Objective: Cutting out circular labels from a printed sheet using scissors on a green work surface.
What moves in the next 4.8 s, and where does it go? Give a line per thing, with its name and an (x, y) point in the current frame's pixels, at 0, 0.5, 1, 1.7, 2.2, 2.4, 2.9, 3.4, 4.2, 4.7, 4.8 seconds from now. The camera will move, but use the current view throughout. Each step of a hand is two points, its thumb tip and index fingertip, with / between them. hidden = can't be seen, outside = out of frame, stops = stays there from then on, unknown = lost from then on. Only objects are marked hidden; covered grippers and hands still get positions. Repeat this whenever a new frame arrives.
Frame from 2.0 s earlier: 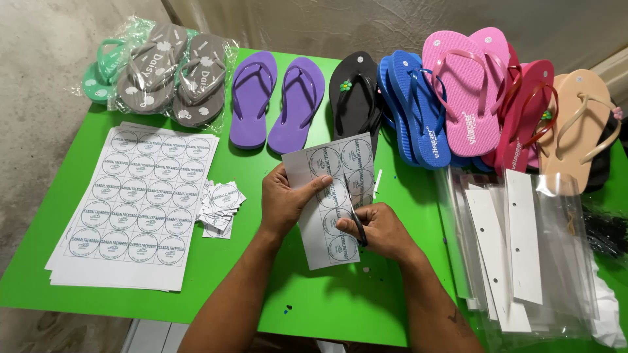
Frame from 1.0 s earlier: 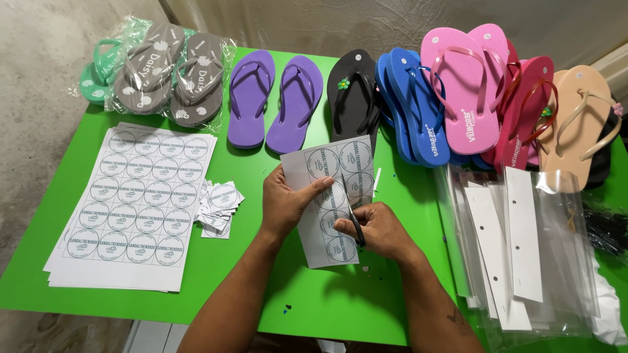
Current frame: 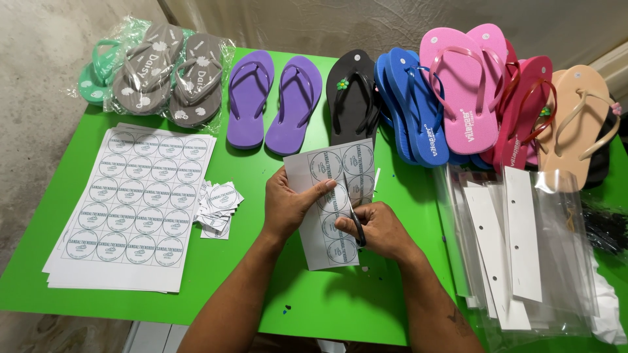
label sheet with wide white margin: (329, 204) (328, 204) (328, 203) (331, 208) (330, 209) (330, 208) (330, 210) (330, 211) stops

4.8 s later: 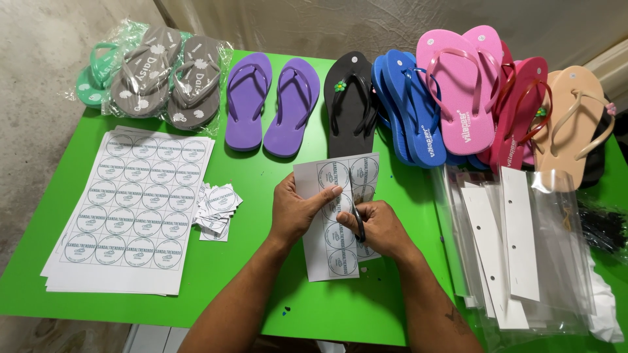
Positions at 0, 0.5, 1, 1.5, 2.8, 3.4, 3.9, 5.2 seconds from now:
black-handled scissors: (355, 211) (355, 210) (355, 209) (358, 208) (359, 206) (360, 205) (361, 205) (408, 189)
label sheet with wide white margin: (332, 216) (332, 215) (334, 216) (338, 220) (338, 223) (337, 224) (337, 226) (318, 223)
left hand: (345, 189)/(327, 183) (346, 189)/(328, 182) (346, 189)/(328, 183) (350, 192)/(333, 185) (351, 192)/(333, 187) (352, 194)/(335, 187) (352, 196)/(335, 189) (319, 179)/(300, 152)
right hand: (335, 215)/(358, 235) (335, 213)/(358, 234) (334, 214)/(359, 236) (339, 213)/(361, 233) (339, 210)/(361, 233) (340, 210)/(361, 234) (341, 208)/(362, 232) (387, 171)/(400, 161)

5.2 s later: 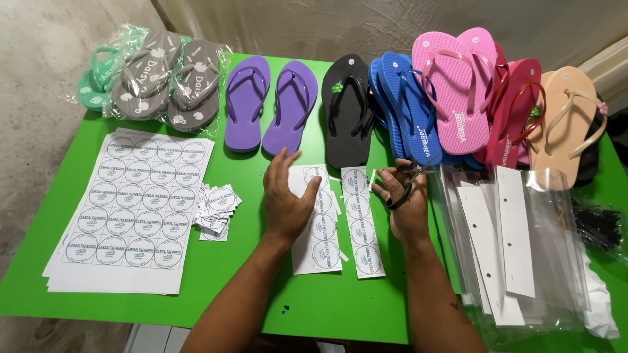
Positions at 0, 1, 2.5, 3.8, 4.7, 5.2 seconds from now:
black-handled scissors: (405, 189) (403, 183) (377, 188) (375, 192) (368, 200) (366, 206)
label sheet with wide white margin: (315, 220) (301, 224) stops
strip of four round labels: (361, 222) (363, 220) (313, 179) (301, 174) (299, 174) (305, 167)
left hand: (317, 179)/(298, 153) (364, 218)/(346, 172) (334, 181)/(336, 188) (339, 173)/(339, 174) (342, 175)/(339, 172) (344, 169)/(342, 166)
right hand: (384, 171)/(397, 162) (379, 179)/(417, 158) (353, 183)/(382, 166) (349, 195)/(361, 178) (349, 208)/(349, 209) (347, 212)/(355, 226)

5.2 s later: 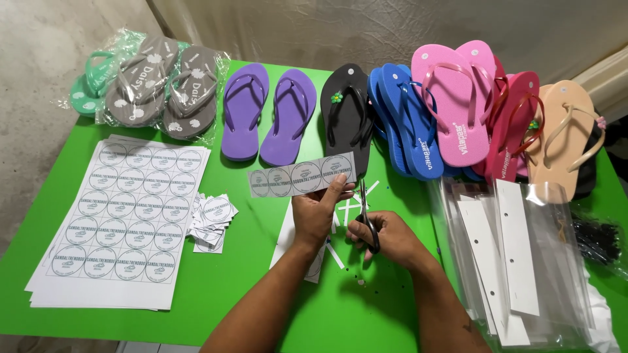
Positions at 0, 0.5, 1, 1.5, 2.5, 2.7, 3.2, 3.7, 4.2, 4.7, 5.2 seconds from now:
strip of four round labels: (303, 177) (311, 183) (316, 184) stops
left hand: (343, 179)/(341, 176) (355, 187)/(353, 181) (357, 188)/(354, 185) (358, 190)/(356, 190) (356, 190)/(352, 185) (355, 189)/(351, 185) (354, 188)/(351, 184) (353, 189)/(349, 183) (354, 189)/(351, 184) (361, 190)/(356, 189) (362, 189)/(357, 189)

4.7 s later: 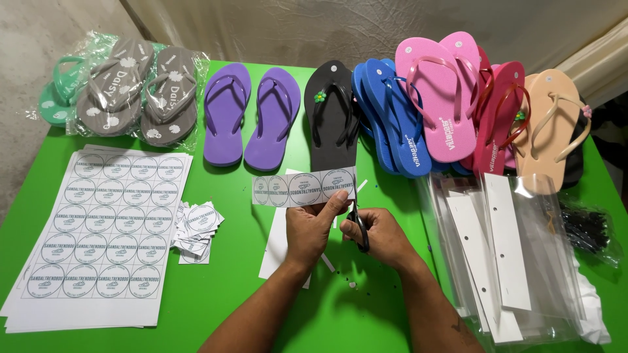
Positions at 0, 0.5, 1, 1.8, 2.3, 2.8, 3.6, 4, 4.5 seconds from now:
black-handled scissors: (356, 215) (355, 214) (356, 213) (360, 212) (360, 213) (362, 211) (363, 212) (376, 201) (400, 200)
strip of four round labels: (303, 188) (302, 189) (303, 188) (306, 191) (307, 191) (309, 192) (310, 192) (305, 192) (319, 194)
left hand: (347, 192)/(342, 191) (348, 191)/(343, 191) (346, 192)/(343, 192) (350, 196)/(347, 190) (350, 196)/(347, 190) (351, 199)/(347, 189) (350, 199)/(345, 190) (351, 196)/(344, 190) (372, 201)/(361, 195)
right hand: (338, 222)/(350, 239) (336, 222)/(349, 238) (337, 221)/(350, 239) (340, 218)/(353, 236) (339, 219)/(352, 235) (342, 216)/(354, 234) (341, 215)/(352, 233) (353, 198)/(358, 221) (371, 191)/(392, 187)

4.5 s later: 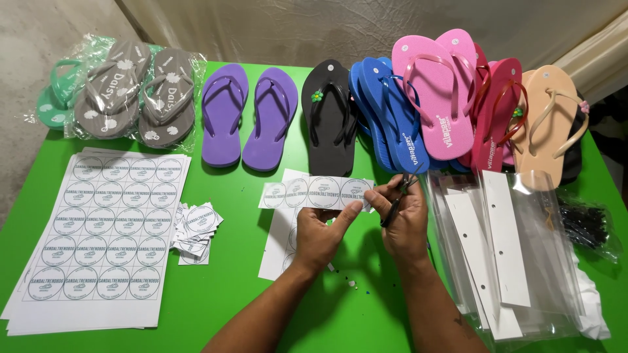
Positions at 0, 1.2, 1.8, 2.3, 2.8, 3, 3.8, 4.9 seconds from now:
black-handled scissors: (398, 198) (393, 196) (396, 200) (368, 203) (350, 222) stops
strip of four round labels: (317, 193) (299, 181) (303, 184) (292, 176) (308, 180) (312, 183) stops
left hand: (370, 199)/(359, 194) (324, 185)/(325, 188) (331, 191)/(334, 193) (315, 179)/(314, 175) (332, 190)/(327, 183) (337, 192)/(335, 189) (341, 190)/(344, 199) (338, 192)/(340, 191)
right hand: (369, 190)/(390, 185) (375, 192)/(367, 181) (366, 195)/(381, 180) (352, 205)/(343, 205) (334, 232)/(333, 239) (333, 230)/(339, 242) (339, 224)/(341, 243) (337, 223)/(344, 246)

